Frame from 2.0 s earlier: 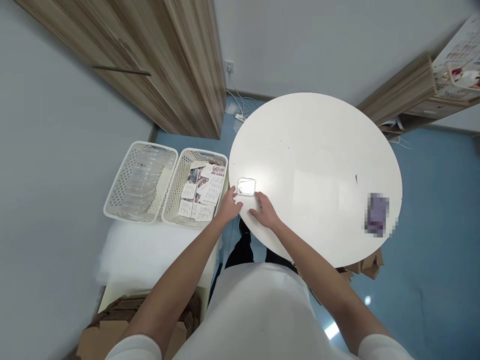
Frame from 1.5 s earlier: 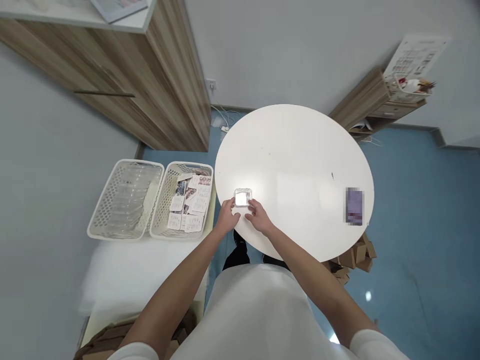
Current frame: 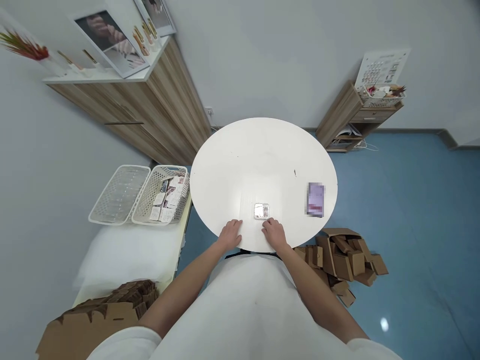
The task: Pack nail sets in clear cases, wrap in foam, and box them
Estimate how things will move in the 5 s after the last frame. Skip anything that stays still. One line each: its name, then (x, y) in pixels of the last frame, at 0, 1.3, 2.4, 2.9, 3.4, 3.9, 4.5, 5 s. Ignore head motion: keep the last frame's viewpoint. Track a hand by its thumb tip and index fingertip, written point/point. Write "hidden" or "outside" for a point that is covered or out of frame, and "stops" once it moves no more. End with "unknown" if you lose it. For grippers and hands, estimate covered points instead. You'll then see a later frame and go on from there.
clear plastic case of nails: (261, 211) (258, 226) (255, 228) (255, 231) (256, 221) hidden hidden hidden
white foam wrapping sheet: (257, 202) (261, 212) (260, 209) (259, 209) (254, 204) (249, 208) (252, 208) (253, 207)
left hand: (240, 236)/(244, 223) (243, 250)/(250, 230) (247, 234)/(256, 229) (248, 233)/(255, 229) (249, 219)/(254, 219) (238, 208)/(239, 209) (253, 225)/(256, 215) (254, 225)/(256, 214)
right hand: (265, 230)/(263, 229) (262, 239)/(261, 225) (254, 246)/(259, 227) (259, 238)/(259, 228) (265, 223)/(262, 218) (260, 212)/(259, 212) (268, 211)/(269, 206) (269, 223)/(278, 218)

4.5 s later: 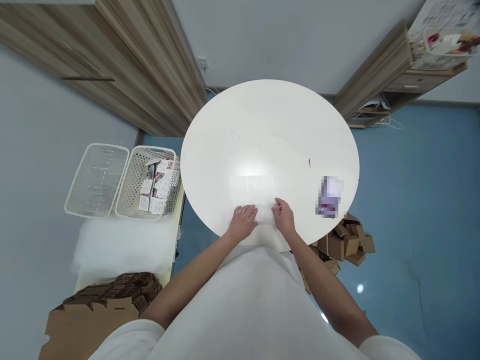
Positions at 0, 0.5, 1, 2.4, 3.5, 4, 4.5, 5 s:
white foam wrapping sheet: (255, 201) (255, 200) (253, 198) (252, 199) (253, 204) (245, 205) (244, 207) (251, 206)
left hand: (256, 223)/(259, 211) (256, 222)/(259, 210) (256, 222)/(259, 210) (256, 223)/(259, 211) (248, 238)/(258, 227) (231, 224)/(224, 213) (233, 217)/(231, 220) (250, 223)/(245, 224)
right hand: (274, 208)/(275, 201) (274, 222)/(284, 213) (265, 218)/(269, 210) (269, 215)/(272, 212) (262, 226)/(260, 216) (250, 228)/(253, 213) (246, 230)/(248, 215) (243, 234)/(250, 215)

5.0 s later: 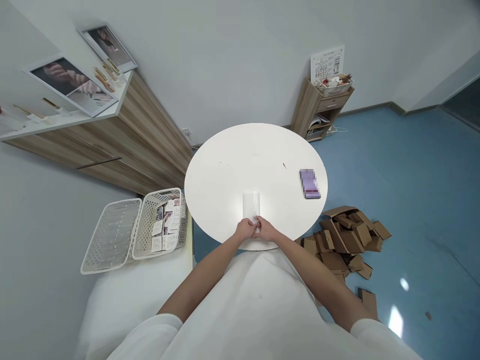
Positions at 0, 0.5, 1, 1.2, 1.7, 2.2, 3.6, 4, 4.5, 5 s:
white foam wrapping sheet: (251, 211) (252, 213) (251, 210) (253, 215) (255, 217) (254, 214) (237, 214) (209, 209) (200, 204) (200, 204)
left hand: (255, 226)/(252, 228) (249, 230)/(251, 220) (251, 232)/(253, 218) (252, 236)/(254, 222) (249, 225)/(250, 222) (248, 220)/(246, 219) (236, 224)/(229, 218) (209, 219)/(203, 213) (201, 215)/(193, 208) (209, 232)/(206, 225)
right hand: (253, 236)/(253, 219) (255, 230)/(255, 218) (256, 247)/(250, 220) (259, 244)/(251, 226) (260, 214)/(262, 225) (261, 214)/(264, 209) (240, 222)/(243, 209) (208, 215)/(214, 204) (200, 211)/(208, 200) (223, 226)/(226, 219)

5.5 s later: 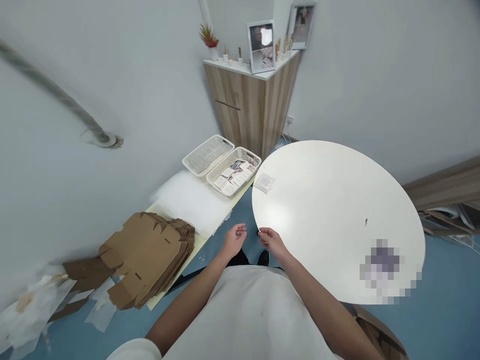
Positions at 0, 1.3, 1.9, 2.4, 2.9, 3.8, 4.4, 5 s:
brown cardboard mailer box: (141, 255) (160, 243) (160, 245) (158, 245) (157, 243) (193, 233) (274, 230) (301, 234)
left hand: (245, 232)/(246, 226) (156, 283)/(150, 272) (159, 274)/(159, 267) (151, 274)/(157, 274) (138, 290)/(145, 284) (145, 273)/(137, 262) (244, 239)/(242, 222) (280, 229)/(280, 221)
right hand: (261, 233)/(259, 230) (177, 251)/(178, 240) (176, 258)/(171, 247) (167, 281)/(162, 277) (149, 252)/(163, 229) (200, 238)/(200, 225) (307, 258)/(306, 241) (321, 273)/(332, 261)

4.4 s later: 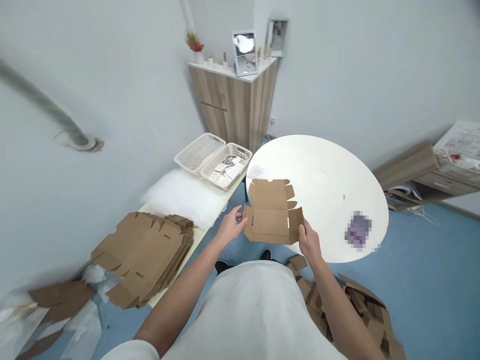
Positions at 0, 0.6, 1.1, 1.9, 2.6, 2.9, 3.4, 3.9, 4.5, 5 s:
brown cardboard mailer box: (271, 212) (300, 213) (299, 206) (299, 204) (296, 202) (293, 208) (292, 209) stops
left hand: (246, 219)/(243, 205) (277, 209)/(275, 203) (282, 218)/(286, 209) (280, 221)/(291, 214) (278, 214)/(292, 198) (275, 220)/(288, 206) (264, 210)/(264, 191) (270, 209)/(271, 205) (271, 209)/(268, 210) (267, 209)/(265, 209)
right hand: (302, 225)/(300, 213) (314, 240)/(322, 230) (318, 236)/(331, 233) (322, 205)/(319, 206) (319, 209)/(314, 211) (308, 219)/(324, 213) (291, 234)/(299, 213) (284, 233)/(295, 212) (281, 235)/(293, 212) (280, 234)/(293, 213)

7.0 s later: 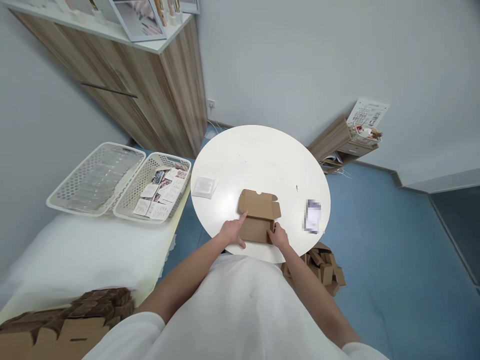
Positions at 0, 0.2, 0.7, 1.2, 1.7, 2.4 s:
brown cardboard mailer box: (258, 217) (259, 221) (262, 224) (266, 213) (270, 205) (271, 199)
left hand: (245, 250)/(247, 213) (247, 254)/(247, 217) (251, 257)/(250, 219) (255, 240)/(247, 214) (259, 228)/(254, 217) (261, 221)/(258, 213)
right hand: (270, 229)/(271, 227) (272, 234)/(273, 233) (267, 243)/(279, 231) (272, 240)/(278, 226) (281, 227)/(280, 221) (279, 220)/(280, 215)

